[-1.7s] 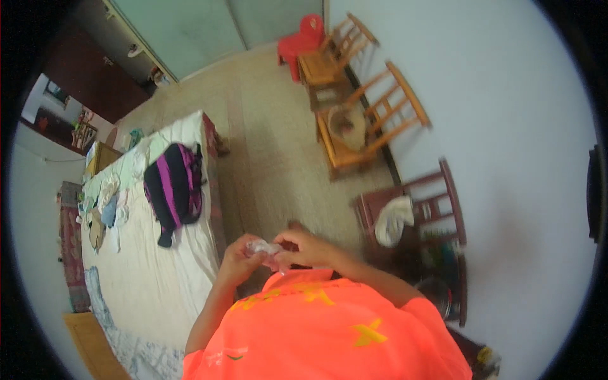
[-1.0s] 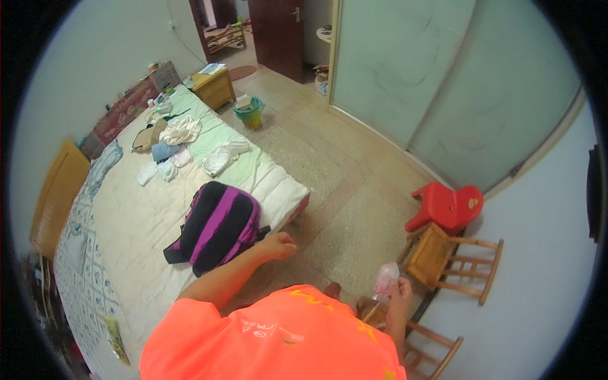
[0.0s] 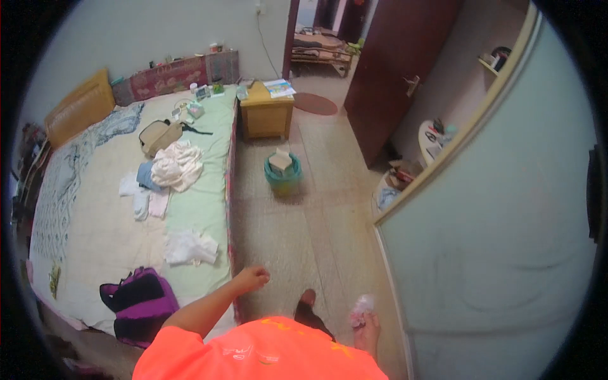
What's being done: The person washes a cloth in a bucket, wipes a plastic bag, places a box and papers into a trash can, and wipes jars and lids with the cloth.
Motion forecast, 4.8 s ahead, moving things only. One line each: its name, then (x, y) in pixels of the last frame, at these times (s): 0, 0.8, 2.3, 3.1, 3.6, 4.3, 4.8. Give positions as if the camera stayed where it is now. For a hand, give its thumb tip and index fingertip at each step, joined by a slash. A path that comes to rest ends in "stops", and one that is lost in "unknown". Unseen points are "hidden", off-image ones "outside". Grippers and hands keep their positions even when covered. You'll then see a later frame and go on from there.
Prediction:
crumpled clear pink plastic wrapper: (361, 311) (328, 186) (276, 148) hidden hidden hidden hidden
white and green cardboard box: (280, 161) (280, 161) (271, 156) (274, 105) (277, 92) (278, 101) (286, 104)
left hand: (267, 280)/(267, 279) (286, 188)/(284, 183) (262, 174)/(264, 177) (281, 128)/(261, 110) (281, 120)/(271, 96) (278, 129)/(264, 107) (264, 117)/(251, 115)
right hand: (365, 313)/(365, 310) (335, 190)/(335, 191) (290, 159)/(286, 156) (287, 122)/(273, 102) (291, 108)/(285, 93) (300, 117)/(303, 108) (310, 110)/(303, 101)

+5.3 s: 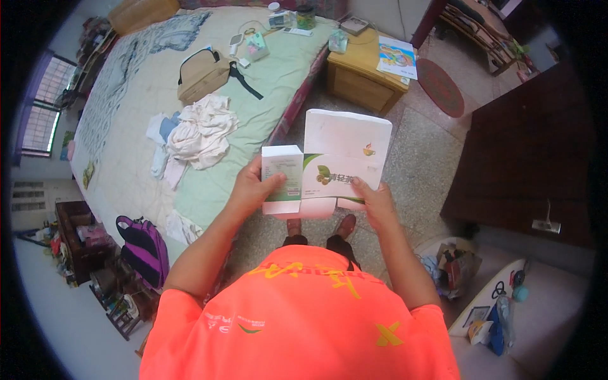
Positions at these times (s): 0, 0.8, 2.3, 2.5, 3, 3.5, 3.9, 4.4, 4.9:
white and green cardboard box: (328, 166) (357, 170) (335, 179) (338, 178) (338, 178) hidden hidden hidden hidden
left hand: (283, 176)/(280, 160) (287, 184)/(287, 177) (268, 296)/(269, 295) (269, 307)/(271, 305) (281, 335)/(283, 335) (270, 356)/(277, 355) (204, 351)/(208, 354) (220, 361)/(221, 359) (137, 311)/(138, 309)
right hand: (353, 180)/(351, 174) (382, 188)/(380, 184) (344, 201)/(340, 194) (356, 206)/(354, 201) (382, 227)/(384, 228) (283, 247)/(285, 245) (265, 269)/(267, 266) (191, 279)/(191, 275) (169, 273)/(171, 269)

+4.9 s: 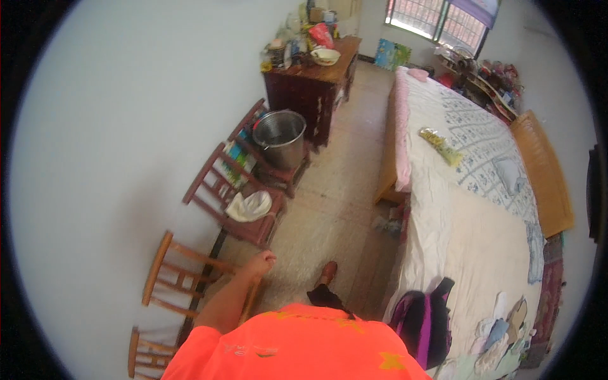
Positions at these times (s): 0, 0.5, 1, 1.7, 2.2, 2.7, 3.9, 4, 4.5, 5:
left hand: (272, 262)/(273, 260) (267, 231)/(265, 232) (338, 124)/(336, 127) (357, 78)/(356, 82) (367, 60)/(367, 63) (369, 49)/(368, 52) (426, 41)/(429, 40) (432, 42)/(435, 40) (447, 56)/(451, 54) (441, 60)/(444, 57)
right hand: (366, 334)/(366, 330) (388, 230)/(386, 230) (386, 215)/(384, 220) (409, 116)/(408, 118) (394, 137)/(393, 141) (406, 84)/(405, 86) (430, 73)/(429, 74) (435, 69)/(435, 70) (456, 65)/(458, 65) (464, 77)/(466, 76)

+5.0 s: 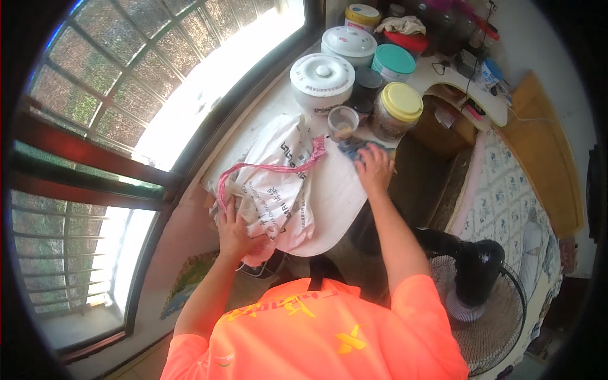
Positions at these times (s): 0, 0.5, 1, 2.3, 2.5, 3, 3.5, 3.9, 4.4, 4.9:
white plastic bag with black lettering: (274, 188) (275, 186) (277, 188) (277, 192) (282, 194) (274, 207) (283, 204) (282, 203) (284, 190) (293, 182)
blue-grey cloth: (359, 148) (356, 155) (340, 175) (328, 190) (331, 189) (332, 185) (334, 186) (296, 123) (245, 232) (265, 187)
pink plastic string: (271, 168) (275, 171) (273, 170) (276, 161) (284, 163) (272, 165) (274, 179) (267, 184) (255, 245) (239, 213)
left hand: (262, 238)/(244, 204) (261, 235)/(243, 213) (257, 232)/(242, 201) (264, 217)/(245, 191) (263, 217)/(255, 202) (223, 207)/(229, 211) (260, 235)/(256, 233) (258, 234)/(261, 230) (265, 234)/(259, 223) (273, 233)/(266, 228)
right hand: (358, 164)/(360, 152) (357, 169)/(359, 161) (345, 192)/(346, 182) (332, 206)/(336, 195) (332, 207)/(334, 195) (336, 205)/(333, 193) (337, 204)/(337, 193) (300, 135)/(307, 126) (249, 222)/(256, 215) (247, 208)/(256, 200)

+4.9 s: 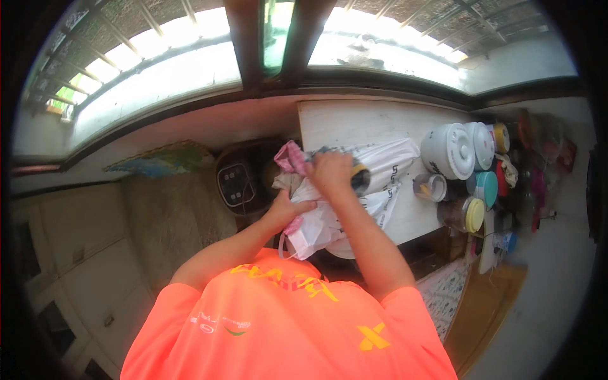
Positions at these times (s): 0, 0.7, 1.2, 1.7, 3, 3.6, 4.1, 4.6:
white plastic bag with black lettering: (366, 185) (345, 194) (357, 178) (337, 200) (339, 190) (333, 197) (338, 199) (307, 222)
blue-grey cloth: (347, 168) (406, 117) (300, 118) (374, 111) (391, 117) (385, 125) (387, 129) (372, 173)
pink plastic string: (294, 158) (332, 140) (266, 153) hidden hidden hidden hidden hidden
left hand: (312, 205)/(297, 188) (307, 206)/(295, 196) (308, 205)/(304, 195) (302, 204)/(297, 195) (299, 204)/(289, 193) (291, 207)/(286, 201) (298, 209)/(303, 204) (253, 225)/(264, 220)
right hand: (310, 164)/(321, 163) (410, 112)/(417, 114) (303, 116)/(306, 110) (385, 110)/(393, 98) (394, 128)/(395, 118) (389, 138)/(390, 129) (390, 141)/(392, 134) (372, 187)/(376, 180)

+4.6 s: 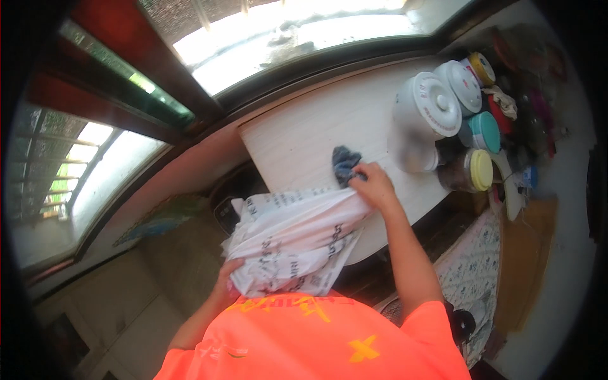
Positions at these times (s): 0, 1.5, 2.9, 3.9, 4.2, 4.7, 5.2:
white plastic bag with black lettering: (295, 240) (284, 242) (291, 249) (286, 246) (288, 240) (287, 232) (287, 227)
blue-grey cloth: (347, 165) (380, 234) (346, 137) (281, 142) (349, 130) (360, 219) (344, 264)
left hand: (239, 263)/(253, 252) (228, 263)/(242, 252) (242, 276)/(246, 259) (235, 272)/(240, 257) (230, 266)/(242, 252) (221, 255)/(239, 248) (217, 246)/(238, 242)
right hand: (352, 180)/(354, 170) (381, 230)/(381, 225) (338, 138)/(343, 126) (286, 144)/(286, 133) (352, 133)/(353, 122) (361, 226)/(366, 218) (351, 265)/(357, 258)

